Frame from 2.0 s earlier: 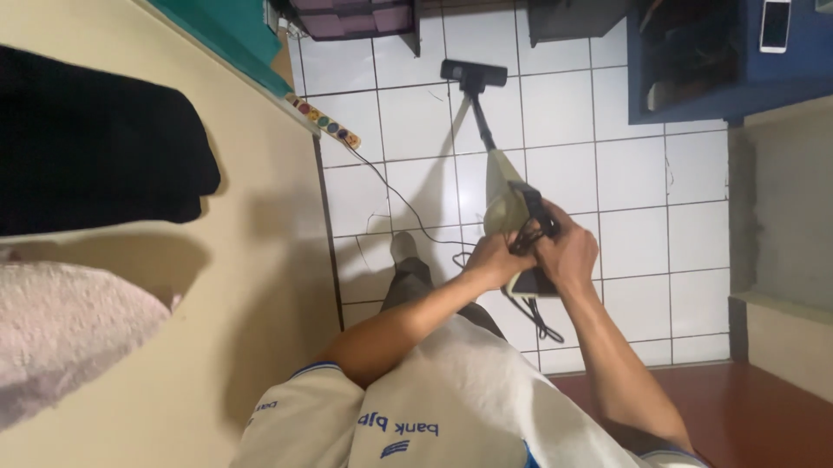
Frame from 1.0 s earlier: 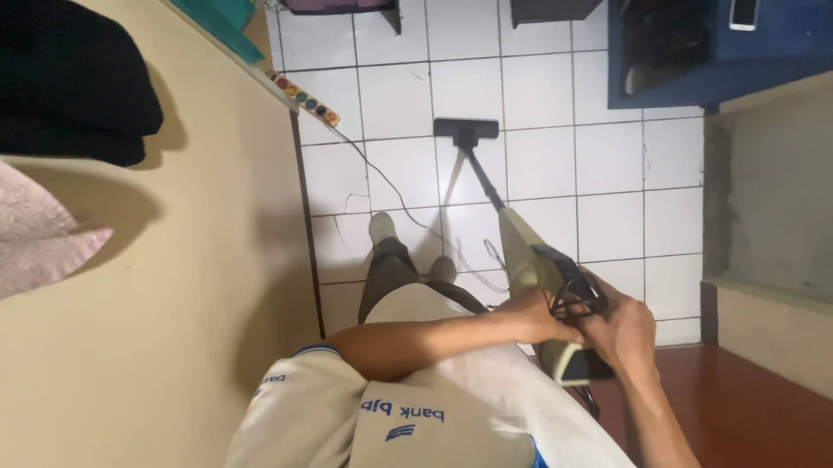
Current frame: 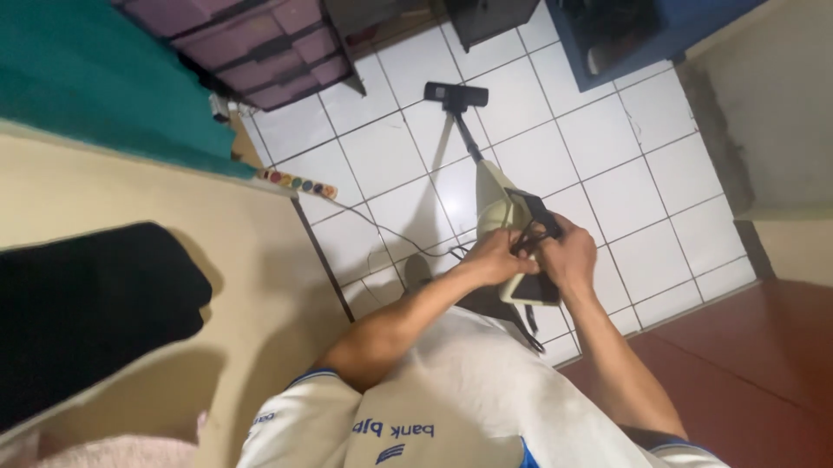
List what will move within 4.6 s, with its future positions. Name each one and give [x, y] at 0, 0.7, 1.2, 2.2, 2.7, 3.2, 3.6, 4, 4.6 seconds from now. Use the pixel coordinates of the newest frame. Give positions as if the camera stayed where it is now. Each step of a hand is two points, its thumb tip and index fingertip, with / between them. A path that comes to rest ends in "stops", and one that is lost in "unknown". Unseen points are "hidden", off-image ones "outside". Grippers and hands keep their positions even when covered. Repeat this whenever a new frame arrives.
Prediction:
cream and black corded stick vacuum cleaner: [497, 203] [542, 154] [567, 100] [515, 68] [522, 65] [538, 77] [589, 80] [637, 77] [709, 48]
left hand: [536, 271]/[522, 259] [568, 224]/[564, 212] [574, 172]/[560, 165] [458, 126]/[464, 123] [458, 111]/[466, 113] [471, 124]/[474, 121] [521, 111]/[517, 104] [563, 113]/[556, 106] [635, 93]/[631, 84]
right hand: [543, 234]/[550, 213] [578, 178]/[595, 165] [592, 124]/[605, 119] [503, 104]/[524, 117] [502, 93]/[526, 111] [508, 105]/[534, 122] [553, 105]/[553, 122] [580, 106]/[617, 105] [663, 79]/[692, 82]

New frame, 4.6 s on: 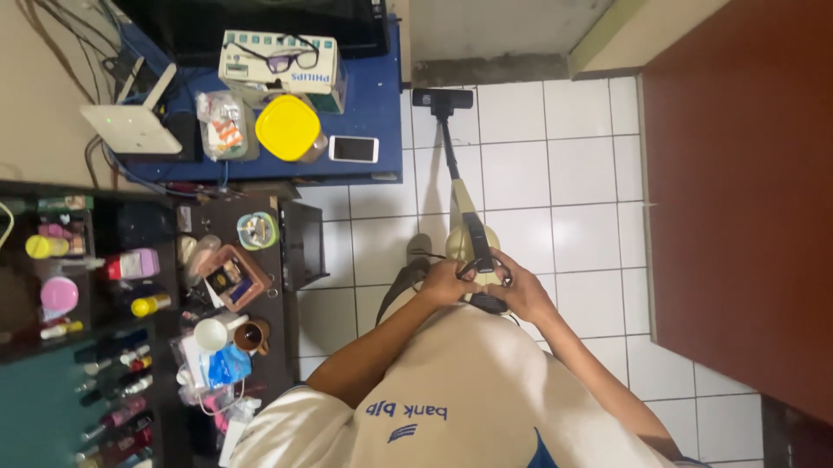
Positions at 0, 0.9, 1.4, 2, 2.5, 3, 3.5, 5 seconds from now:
cream and black corded stick vacuum cleaner: [465, 214] [480, 215] [508, 286] [493, 371] [492, 419] [503, 391] [531, 317] [539, 420]
left hand: [479, 290]/[467, 285] [501, 290]/[489, 282] [533, 366]/[521, 358] [516, 459]/[505, 444] outside outside/[518, 463] [560, 394]/[546, 389] outside
right hand: [486, 292]/[492, 250] [509, 290]/[515, 249] [542, 371]/[544, 325] outside/[529, 419] outside outside/[542, 436] [572, 401]/[568, 357] outside/[581, 464]

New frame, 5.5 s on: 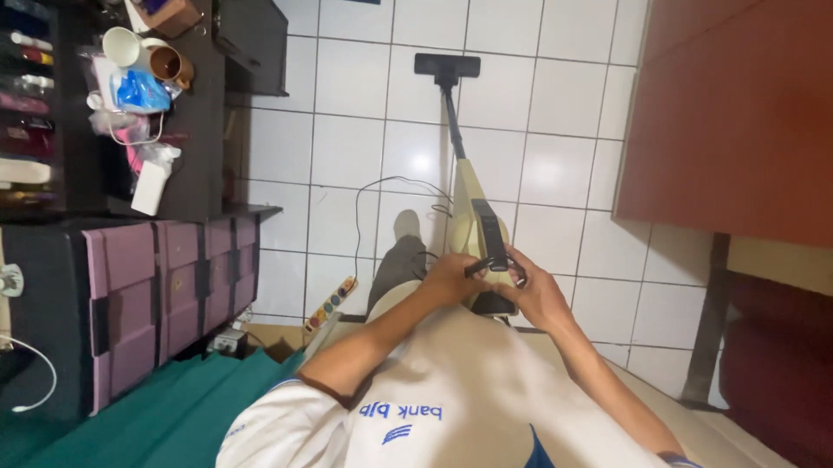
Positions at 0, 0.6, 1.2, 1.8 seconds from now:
cream and black corded stick vacuum cleaner: [470, 198] [484, 183] [488, 53] outside
left hand: [488, 289]/[479, 280] [503, 269]/[494, 261] [502, 139]/[491, 136] [566, 28]/[549, 30]
right hand: [498, 290]/[508, 248] [513, 269]/[523, 228] [512, 133]/[521, 95] [578, 12]/outside

